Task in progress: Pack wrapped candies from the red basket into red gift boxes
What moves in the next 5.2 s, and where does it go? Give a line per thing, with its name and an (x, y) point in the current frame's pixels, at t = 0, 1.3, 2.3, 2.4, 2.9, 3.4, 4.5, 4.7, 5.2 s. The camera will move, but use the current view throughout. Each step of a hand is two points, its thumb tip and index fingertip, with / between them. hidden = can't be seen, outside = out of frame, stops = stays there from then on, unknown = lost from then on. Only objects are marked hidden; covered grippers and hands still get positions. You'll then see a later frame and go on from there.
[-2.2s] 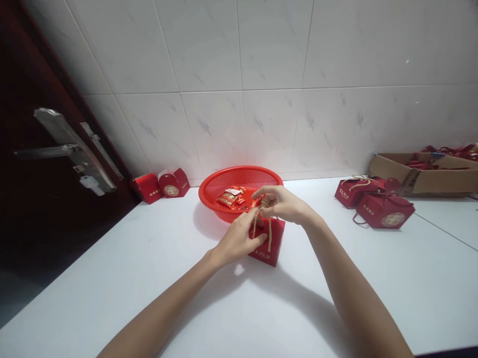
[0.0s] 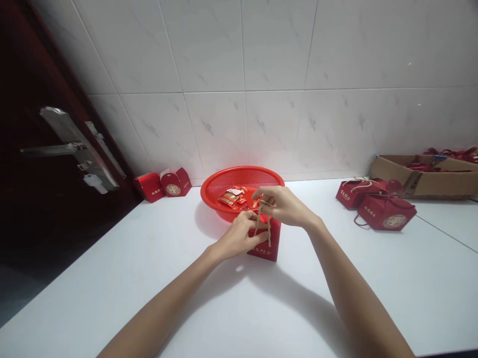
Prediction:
red gift box with gold cord handles: (265, 240) (264, 239) (263, 253) (265, 253) (264, 252) (264, 253) (265, 247) (277, 239) (273, 246)
left hand: (270, 235)/(270, 237) (271, 239)/(272, 233) (274, 227)/(267, 216) (274, 230)/(266, 220) (271, 235)/(264, 232) (271, 236)/(269, 229) (262, 210)/(266, 204) (262, 213)/(265, 208) (267, 237)/(269, 234)
right hand: (266, 208)/(253, 206) (268, 209)/(256, 207) (262, 217)/(250, 215) (261, 218)/(249, 217) (259, 220)/(249, 216) (261, 227)/(250, 224) (268, 203)/(266, 201) (269, 200)/(268, 199) (269, 214)/(265, 212)

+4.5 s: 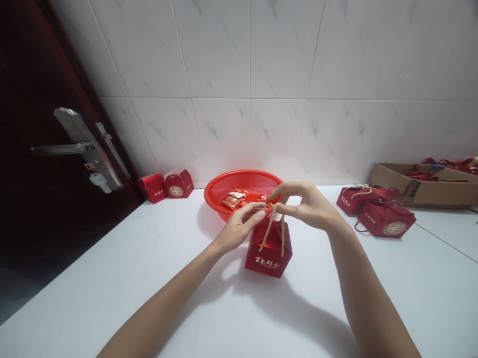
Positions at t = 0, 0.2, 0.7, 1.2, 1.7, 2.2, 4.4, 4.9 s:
red gift box with gold cord handles: (269, 250) (281, 242) (276, 249) (274, 249) (277, 243) (299, 233) hidden hidden
left hand: (267, 213)/(270, 207) (266, 216)/(268, 212) (270, 240)/(272, 237) (267, 243)/(268, 239) (278, 238)/(276, 210) (277, 237)/(251, 246) (187, 177)/(186, 183) (185, 180)/(183, 174)
right hand: (273, 206)/(271, 204) (274, 203)/(272, 203) (272, 217)/(269, 215) (269, 221)/(262, 217) (279, 207)/(275, 205) (297, 196)/(294, 193) (252, 294)/(249, 301) unknown

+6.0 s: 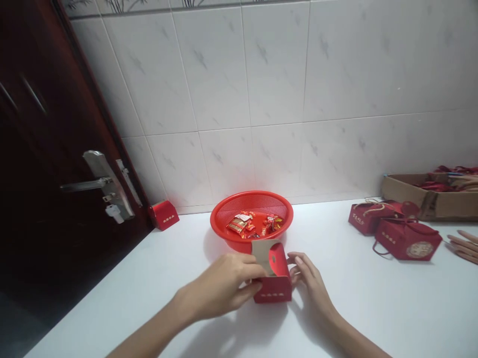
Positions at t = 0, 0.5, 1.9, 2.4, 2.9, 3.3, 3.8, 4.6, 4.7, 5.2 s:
open-top red gift box: (271, 275) (276, 288) (270, 288) stops
left hand: (258, 283)/(271, 288) (266, 232)/(271, 232) (272, 236)/(280, 234) (260, 225)/(259, 223) unknown
right hand: (295, 257)/(286, 258) (296, 257)/(288, 263) (286, 262)/(278, 267) (286, 262)/(280, 271) (285, 262)/(278, 269) (285, 262)/(279, 271) (285, 262)/(280, 272) (286, 260)/(282, 270) (290, 256)/(285, 263) (281, 196)/(276, 206)

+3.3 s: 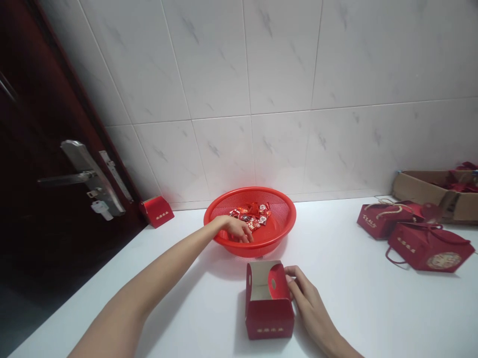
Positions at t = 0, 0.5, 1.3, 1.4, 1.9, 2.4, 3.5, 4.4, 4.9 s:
handful of red wrapped candies: hidden hidden (266, 202) (271, 201) (268, 212) (261, 202) (269, 208) stops
right hand: (286, 273)/(278, 280) (286, 273)/(279, 282) (287, 270)/(282, 280) (292, 266)/(286, 272) (284, 196)/(278, 207) (262, 201)/(266, 194) (267, 203)/(270, 201) stops

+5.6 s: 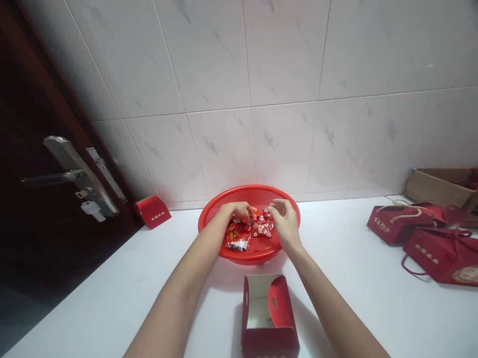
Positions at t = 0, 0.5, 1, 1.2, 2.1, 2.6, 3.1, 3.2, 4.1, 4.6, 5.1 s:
handful of red wrapped candies: (269, 212) (268, 202) (276, 209) stops
left hand: (253, 221)/(251, 218) (268, 209)/(273, 202) (277, 204)/(284, 189) (270, 197)/(277, 184) (273, 207)/(268, 201) (252, 208)/(252, 204) (245, 213)/(249, 205) (244, 217)/(249, 211) (253, 241)/(256, 234) (249, 234)/(245, 232) (244, 245)/(246, 236)
right hand: (269, 206)/(272, 202) (271, 200)/(274, 200) (273, 196)/(274, 199) (279, 196)/(280, 196) (282, 199)/(287, 200) (276, 197)/(280, 200) stops

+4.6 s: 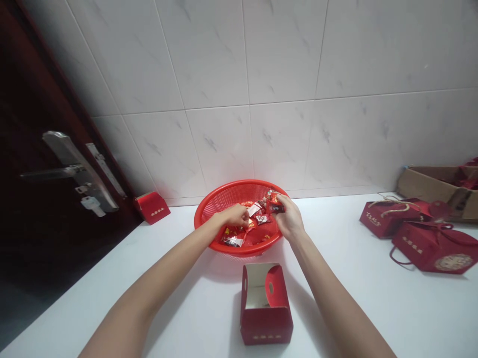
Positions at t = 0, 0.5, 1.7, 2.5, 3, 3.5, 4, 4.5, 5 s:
open-top red gift box: (266, 307) (266, 307) (266, 307) (263, 326) (266, 330) (267, 323) (273, 310) (273, 314) (273, 328)
handful of red wrapped candies: (273, 202) (272, 201) (261, 265) (250, 292) (245, 312) (270, 296) (280, 270) (276, 279) (264, 323)
left hand: (247, 229)/(243, 227) (242, 239)/(244, 230) (256, 269)/(258, 274) (229, 330)/(258, 304) (236, 346)/(256, 316) (242, 316)/(252, 301) (266, 315)/(259, 289) (265, 357)/(268, 291) outside/(272, 293)
right hand: (274, 193)/(277, 195) (273, 193)/(275, 194) (263, 263)/(251, 256) (239, 282)/(235, 278) (232, 299)/(239, 291) (254, 291)/(258, 283) (266, 255)/(273, 251) (272, 290)/(266, 288) (278, 303)/(270, 295)

